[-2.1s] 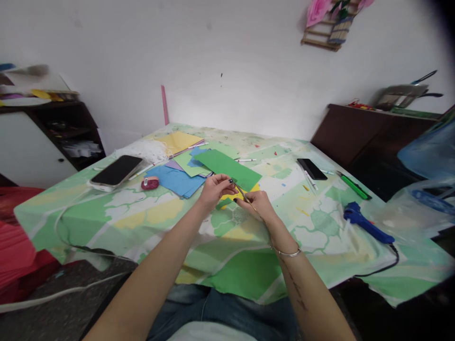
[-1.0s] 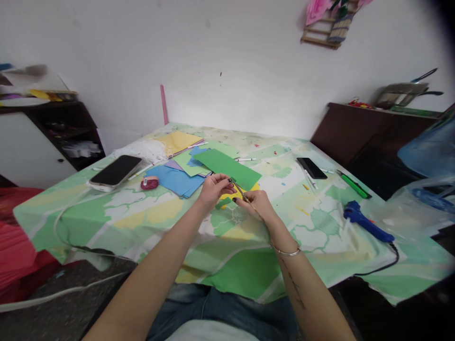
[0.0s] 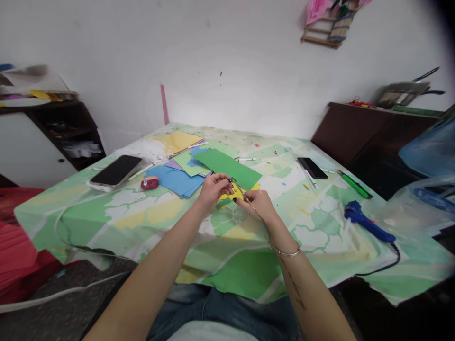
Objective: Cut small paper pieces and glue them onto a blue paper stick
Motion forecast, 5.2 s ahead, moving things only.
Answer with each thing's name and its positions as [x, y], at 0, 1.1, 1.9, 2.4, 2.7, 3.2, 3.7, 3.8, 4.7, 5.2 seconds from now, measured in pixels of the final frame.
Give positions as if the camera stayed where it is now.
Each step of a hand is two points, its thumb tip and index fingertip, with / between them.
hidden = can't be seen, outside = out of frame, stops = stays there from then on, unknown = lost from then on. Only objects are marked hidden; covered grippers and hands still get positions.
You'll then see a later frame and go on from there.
right hand: [237, 200]/[251, 207] [240, 195]/[249, 205] [238, 196]/[249, 206] [240, 197]/[248, 201] [240, 196]/[247, 199] [236, 196]/[247, 205] [231, 193]/[241, 202] stops

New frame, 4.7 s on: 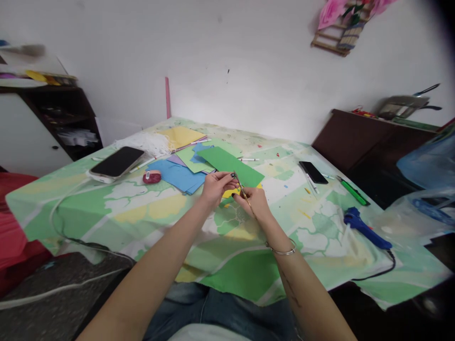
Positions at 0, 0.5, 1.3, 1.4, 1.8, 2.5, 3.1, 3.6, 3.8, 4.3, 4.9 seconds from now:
small metal scissors: [242, 190] [242, 191] [242, 191] [242, 190] [244, 192] [245, 192] [245, 193] [247, 194] stops
right hand: [235, 195]/[243, 203] [235, 193]/[246, 203] [236, 193]/[246, 203] [236, 194]/[247, 204] [237, 196]/[249, 204] [238, 195]/[251, 205] [239, 196]/[252, 206] [240, 195]/[253, 205] [242, 192]/[252, 204] [243, 196]/[248, 207] [244, 198]/[247, 206]

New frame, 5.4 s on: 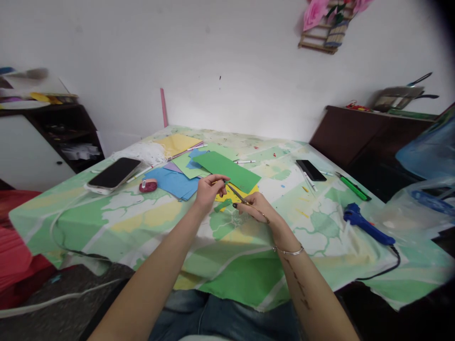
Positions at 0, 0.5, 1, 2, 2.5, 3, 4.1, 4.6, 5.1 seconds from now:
right hand: [236, 205]/[241, 214] [236, 206]/[243, 216] [235, 208]/[243, 217] [234, 207]/[244, 217] [234, 208]/[245, 217] [236, 202]/[248, 211] stops

